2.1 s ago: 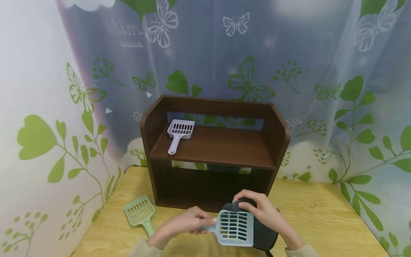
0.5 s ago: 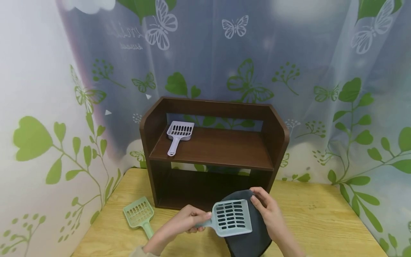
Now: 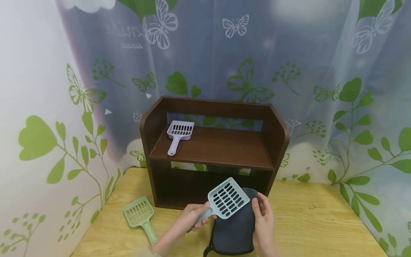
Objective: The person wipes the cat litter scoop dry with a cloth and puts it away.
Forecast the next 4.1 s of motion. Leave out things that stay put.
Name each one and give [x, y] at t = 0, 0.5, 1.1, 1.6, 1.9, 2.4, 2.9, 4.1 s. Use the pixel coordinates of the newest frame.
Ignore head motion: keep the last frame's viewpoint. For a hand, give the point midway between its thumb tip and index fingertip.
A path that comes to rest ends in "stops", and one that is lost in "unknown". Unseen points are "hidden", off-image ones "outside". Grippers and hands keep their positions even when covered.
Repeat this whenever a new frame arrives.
light blue litter scoop: [224, 202] [225, 195] [227, 194] [226, 198] [227, 203] [222, 189] [214, 157] [212, 135]
dark gray cloth: [235, 226] [227, 231] [227, 230] [236, 224] [240, 224] stops
left hand: [214, 204] [218, 202] [219, 203] [217, 206] [217, 207] [210, 196] [204, 167] [211, 141]
right hand: [251, 191] [241, 202] [245, 200] [254, 189] [255, 188] [253, 188] [251, 190] [250, 191]

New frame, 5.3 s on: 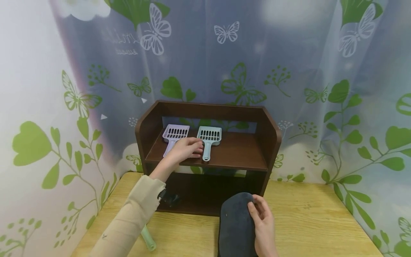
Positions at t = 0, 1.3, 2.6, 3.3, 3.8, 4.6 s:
light green litter scoop: [148, 238] [148, 238] [148, 238] [137, 219] [134, 222] [148, 220]
dark gray cloth: [236, 226] [231, 225] [227, 226] [230, 227] stops
left hand: [202, 141] [144, 160] [139, 225] [148, 221] [141, 226] [148, 228]
right hand: [247, 193] [241, 193] [236, 194] [239, 194] stops

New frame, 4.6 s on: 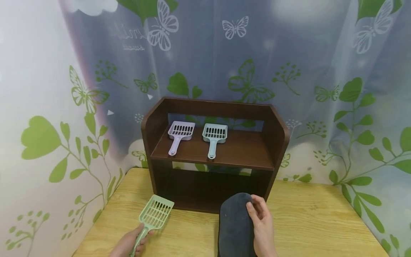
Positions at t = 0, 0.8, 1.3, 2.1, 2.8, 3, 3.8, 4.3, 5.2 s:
light green litter scoop: [153, 217] [190, 208] [210, 208] [222, 207] [224, 207] [227, 207] [221, 208] [221, 203] [227, 208]
dark gray cloth: [236, 226] [242, 225] [249, 216] [246, 196] [252, 195] [259, 195] [251, 196] [246, 195] [251, 199]
left hand: [153, 224] [185, 213] [203, 211] [217, 208] [223, 206] [223, 208] [222, 209] [217, 205] [218, 211]
right hand: [245, 194] [251, 193] [258, 185] [224, 196] [225, 195] [233, 191] [221, 201] [226, 211] [238, 198]

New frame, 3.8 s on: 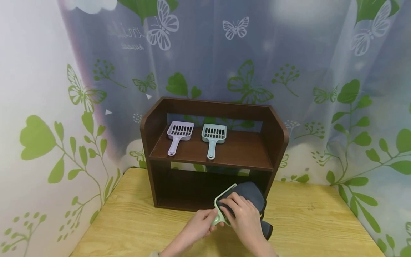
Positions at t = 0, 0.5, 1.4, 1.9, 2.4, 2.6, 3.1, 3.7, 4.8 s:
light green litter scoop: [221, 208] [220, 204] [227, 208] [225, 205] [221, 202] [222, 198] [230, 203] [235, 213] [233, 212]
dark gray cloth: [250, 196] [245, 195] [250, 200] [245, 194] [248, 227] [246, 225] [242, 230] [244, 232] [251, 230]
left hand: [221, 210] [216, 206] [217, 212] [218, 207] [213, 203] [213, 201] [219, 203] [223, 213] [220, 213]
right hand: [220, 201] [226, 211] [237, 199] [236, 196] [246, 196] [254, 192] [253, 191] [251, 184] [252, 187]

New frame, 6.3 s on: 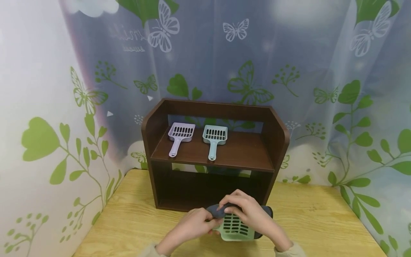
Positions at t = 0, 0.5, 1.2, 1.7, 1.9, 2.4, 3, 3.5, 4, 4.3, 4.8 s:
light green litter scoop: [232, 227] [231, 223] [230, 219] [227, 206] [226, 201] [224, 193] [227, 196] [229, 204] [229, 203] [234, 196] [242, 172]
dark gray cloth: [258, 218] [257, 225] [257, 225] [245, 223] [241, 222] [229, 226] [231, 227] [243, 222] [250, 224] [252, 226] [260, 227]
left hand: [216, 223] [218, 218] [217, 217] [217, 209] [218, 207] [218, 203] [221, 207] [220, 213] [218, 209] [223, 203] [230, 178]
right hand: [221, 205] [233, 198] [246, 191] [250, 188] [253, 189] [243, 198] [245, 199] [256, 191] [264, 192] [266, 195] [273, 198]

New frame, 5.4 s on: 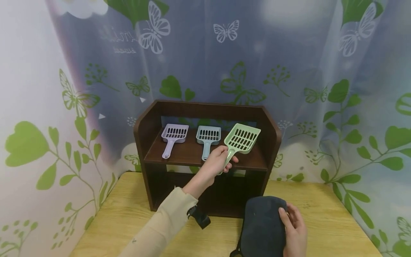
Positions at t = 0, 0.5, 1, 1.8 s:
dark gray cloth: [263, 228] [271, 229] [279, 230] [288, 232]
left hand: [230, 150] [238, 144] [244, 149] [235, 144]
right hand: [277, 199] [285, 200] [294, 201] [295, 203]

